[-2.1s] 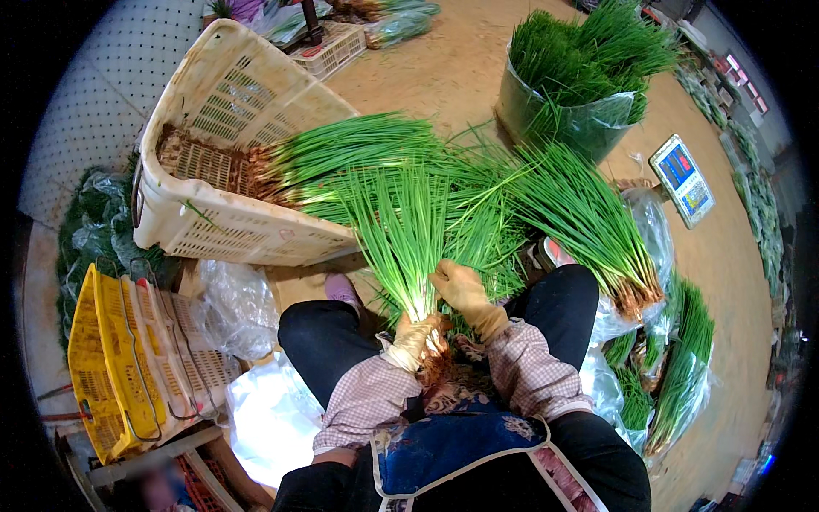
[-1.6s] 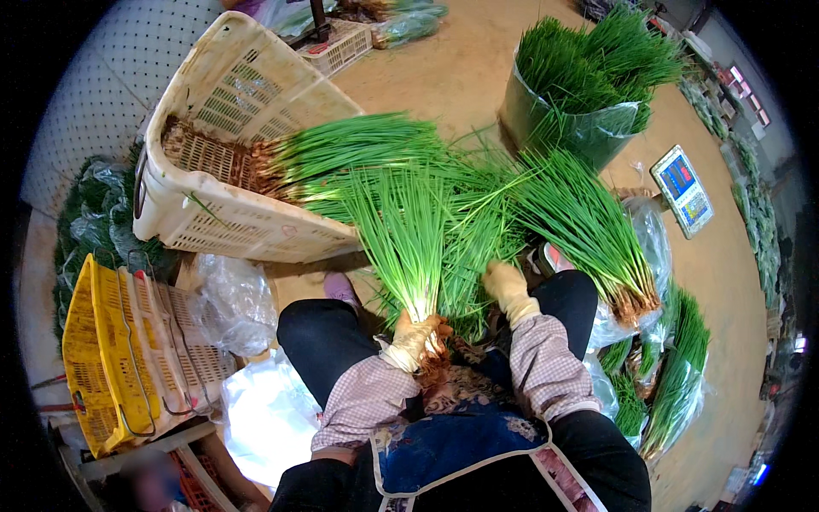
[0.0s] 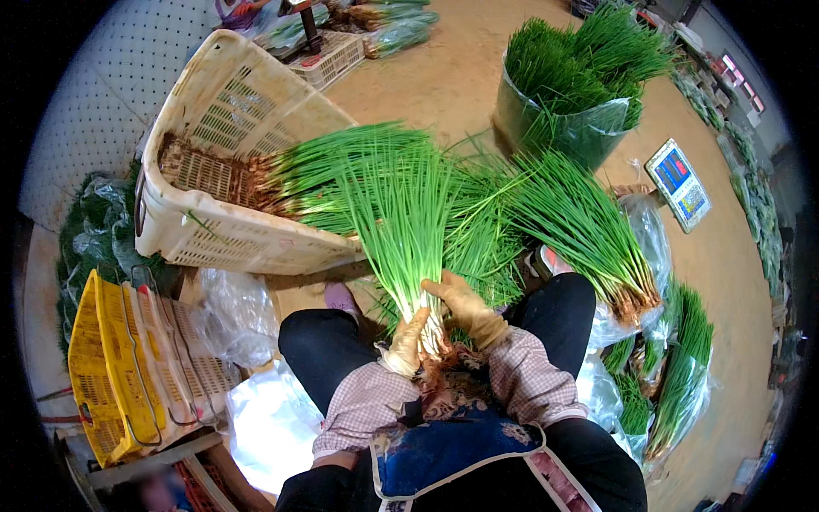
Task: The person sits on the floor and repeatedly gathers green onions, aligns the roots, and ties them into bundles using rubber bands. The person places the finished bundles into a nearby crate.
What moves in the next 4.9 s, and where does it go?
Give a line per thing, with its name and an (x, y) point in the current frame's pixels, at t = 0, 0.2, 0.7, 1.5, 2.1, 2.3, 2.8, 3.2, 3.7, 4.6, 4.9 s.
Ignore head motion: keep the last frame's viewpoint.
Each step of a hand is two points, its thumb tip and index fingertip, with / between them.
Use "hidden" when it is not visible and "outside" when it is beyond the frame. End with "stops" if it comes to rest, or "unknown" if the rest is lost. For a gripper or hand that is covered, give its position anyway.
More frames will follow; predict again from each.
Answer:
large bunch of green onions: (408, 250) (414, 255) (410, 249) (430, 250) (403, 240) (406, 227) (366, 226) (365, 257) (404, 255) (422, 260) (424, 257)
left hand: (422, 309)/(435, 308) (420, 306)/(443, 309) (434, 315)/(442, 307) (450, 328)/(459, 315) (430, 310)/(435, 293) (431, 304)/(434, 289) (407, 265)/(390, 240) (381, 259)/(390, 244) (412, 282)/(426, 275) (431, 286)/(434, 279) (431, 285)/(433, 277)
right hand: (427, 278)/(440, 275) (437, 275)/(429, 272) (436, 265)/(449, 256) (455, 201)/(449, 196) (503, 178)/(507, 159) (419, 261)/(430, 237) (410, 296)/(424, 243) (397, 322)/(404, 272) (445, 204)/(443, 173) (469, 174)/(443, 150) (463, 171)/(463, 169)

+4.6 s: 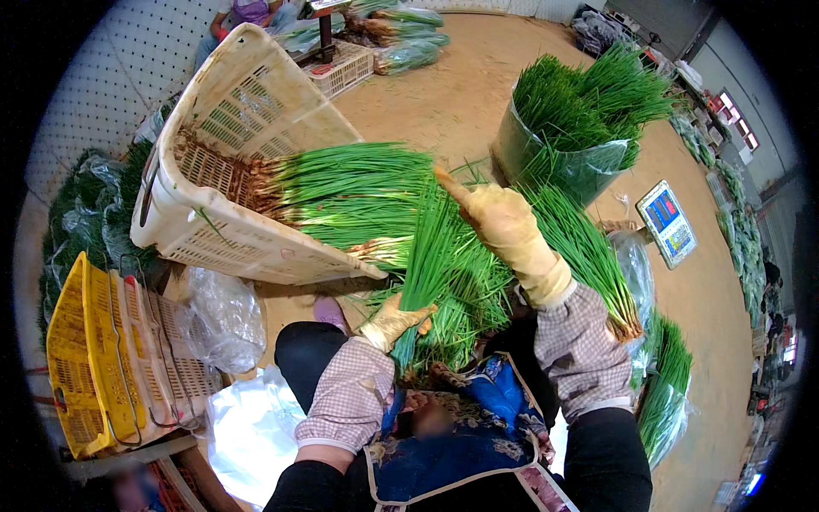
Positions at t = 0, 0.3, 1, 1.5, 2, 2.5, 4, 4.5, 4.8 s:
large bunch of green onions: (421, 282) (423, 279) (415, 275) (421, 283) (422, 285) (422, 288) (429, 271) (393, 263) (388, 222)
left hand: (428, 308)/(431, 301) (429, 307)/(431, 299) (413, 294)/(404, 282) (421, 295)/(415, 285) (424, 295)/(417, 290) (427, 302)/(419, 289) (424, 302)/(418, 291) (405, 292)/(397, 279) (430, 221)/(427, 206)
right hand: (480, 205)/(459, 179) (475, 201)/(475, 199) (426, 242)/(411, 226) (424, 242)/(425, 241) (425, 262)/(428, 256) (427, 263)/(428, 260) (483, 221)/(479, 201) (481, 248)/(494, 213) (423, 328)/(459, 258)

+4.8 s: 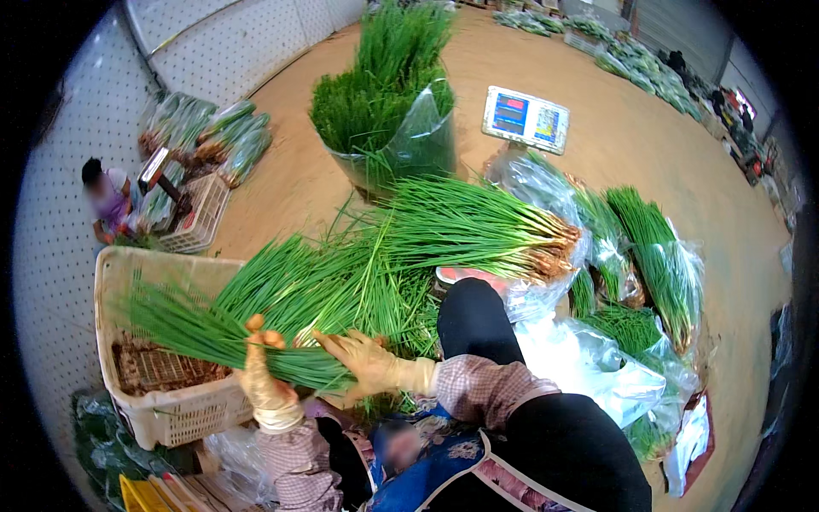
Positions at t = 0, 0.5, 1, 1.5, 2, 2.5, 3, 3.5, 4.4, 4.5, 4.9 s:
large bunch of green onions: (243, 348) (441, 178) (448, 219) hidden hidden hidden hidden hidden hidden hidden hidden
small bunch of green onions: (336, 314) (336, 314) (336, 314) (355, 312) (356, 291) (372, 266) (339, 324) (354, 337) (351, 343) stops
left hand: (253, 335)/(255, 319) (299, 330)/(301, 321) (357, 385)/(357, 382) (395, 376)/(391, 365) (382, 377)/(380, 374) (358, 357)/(352, 355) (330, 364)/(343, 364) (367, 380)/(367, 369) (358, 376)/(366, 368) (358, 381)/(360, 373) (362, 380)/(359, 371)
right hand: (346, 391)/(321, 327) (508, 212)/(501, 168) (452, 233)/(442, 201) (307, 351)/(292, 341) (302, 322)/(297, 315) (290, 257)/(282, 245) (339, 371)/(314, 353) (369, 363)/(367, 366) (363, 406)/(347, 375) (364, 406)/(352, 376) (342, 345)/(348, 345)

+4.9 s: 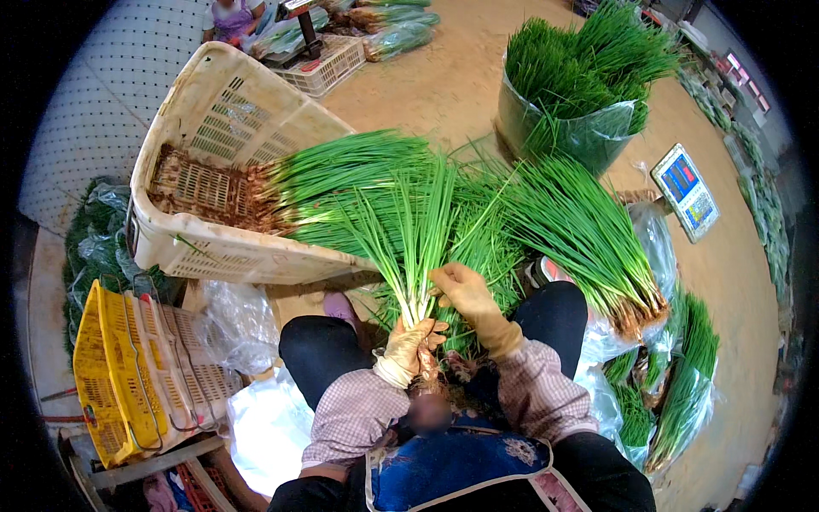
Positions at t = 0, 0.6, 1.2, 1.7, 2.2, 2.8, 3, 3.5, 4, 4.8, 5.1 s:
small bunch of green onions: (412, 269) (416, 270) (405, 262) (402, 269) (399, 268) (400, 270) (393, 276) (393, 274) (386, 274) (394, 264) (397, 268)
left hand: (427, 319)/(427, 308) (422, 323)/(420, 309) (416, 328)/(418, 309) (414, 325)/(417, 310) (416, 329)/(413, 311) (416, 328)/(413, 312) (412, 327)/(410, 313) (411, 323)/(409, 312) (404, 318)/(405, 306) (410, 321)/(413, 311) (414, 320)/(415, 309)
right hand: (435, 276)/(436, 278) (414, 309)/(421, 304) (436, 309)/(443, 318) (422, 298)/(433, 298) (422, 288)/(432, 295) (419, 292)/(427, 295) (422, 290)/(426, 292) (418, 301)/(421, 298) (402, 315)/(405, 310) (424, 287)/(417, 256) (423, 295)/(422, 281)

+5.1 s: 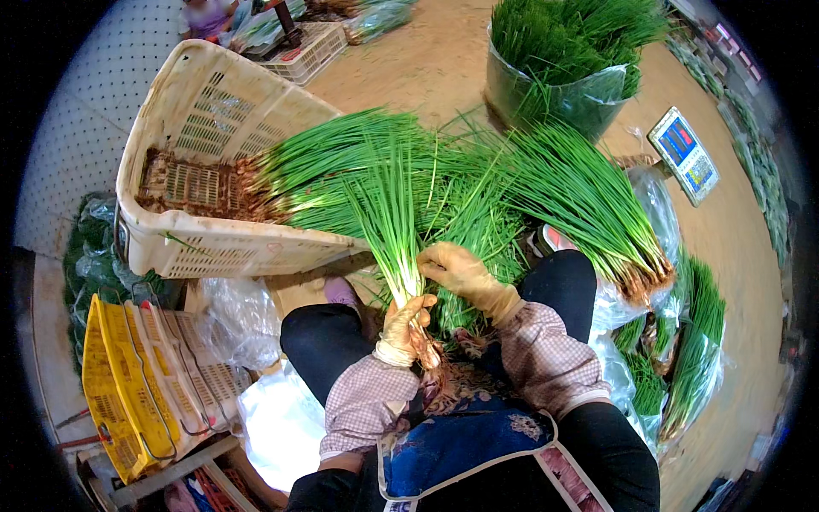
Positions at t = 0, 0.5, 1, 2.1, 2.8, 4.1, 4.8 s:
small bunch of green onions: (395, 246) (422, 233) (463, 222) (429, 225) (434, 226) (430, 241) (440, 245)
left hand: (417, 298)/(417, 287) (434, 302)/(430, 294) (454, 314)/(451, 300) (451, 311)/(444, 285) (449, 302)/(453, 287) (434, 281)/(438, 271) (438, 293)/(443, 286)
right hand: (424, 271)/(422, 257) (476, 186)/(471, 166) (474, 131)/(460, 121) (430, 265)/(425, 264) (431, 269)/(427, 265) (484, 221)/(484, 208) (493, 209)/(475, 174)

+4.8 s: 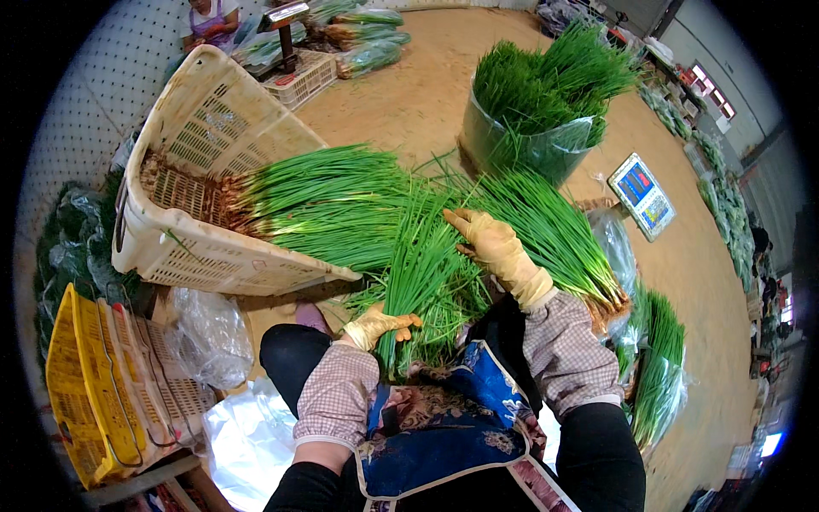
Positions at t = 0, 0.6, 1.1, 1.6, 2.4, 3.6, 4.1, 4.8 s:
small bunch of green onions: (413, 275) (414, 276) (412, 276) (411, 272) (420, 274) (389, 204) (563, 244) hidden
left hand: (410, 318)/(415, 313) (410, 317)/(414, 314) (409, 318)/(414, 314) (405, 313)/(409, 310) (414, 319)/(416, 314) (351, 140)/(362, 132) (401, 257)/(398, 250) (395, 313)/(396, 312)
right hand: (464, 243)/(450, 212) (472, 241)/(470, 224) (462, 244)/(462, 238) (474, 251)/(471, 244) (482, 227)/(484, 217) (446, 251)/(440, 221) (587, 303)/(610, 273) (458, 249)/(456, 222)

